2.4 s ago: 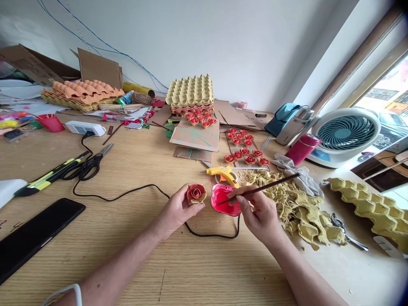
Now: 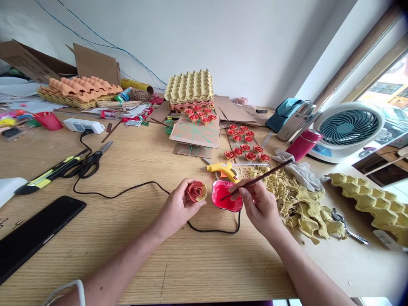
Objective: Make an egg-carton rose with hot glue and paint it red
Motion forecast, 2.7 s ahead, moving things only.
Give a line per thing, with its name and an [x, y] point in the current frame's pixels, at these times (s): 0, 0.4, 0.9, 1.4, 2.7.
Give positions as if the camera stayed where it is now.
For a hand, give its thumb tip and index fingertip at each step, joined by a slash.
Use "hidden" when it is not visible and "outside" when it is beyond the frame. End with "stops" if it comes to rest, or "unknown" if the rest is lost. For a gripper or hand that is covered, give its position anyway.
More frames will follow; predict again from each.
egg-carton rose: [196, 191] [194, 190] [197, 194] [201, 199] [203, 202]
long dark paintbrush: [256, 180] [248, 181] [249, 181] [305, 227] [279, 245]
left hand: [205, 202]/[200, 187] [204, 199]/[199, 186] [205, 202]/[200, 188] [204, 208]/[207, 190] [207, 209]/[210, 194]
right hand: [240, 191]/[236, 191] [235, 193]/[233, 193] [237, 192]/[234, 195] [252, 215]/[244, 210] [239, 219]/[229, 218]

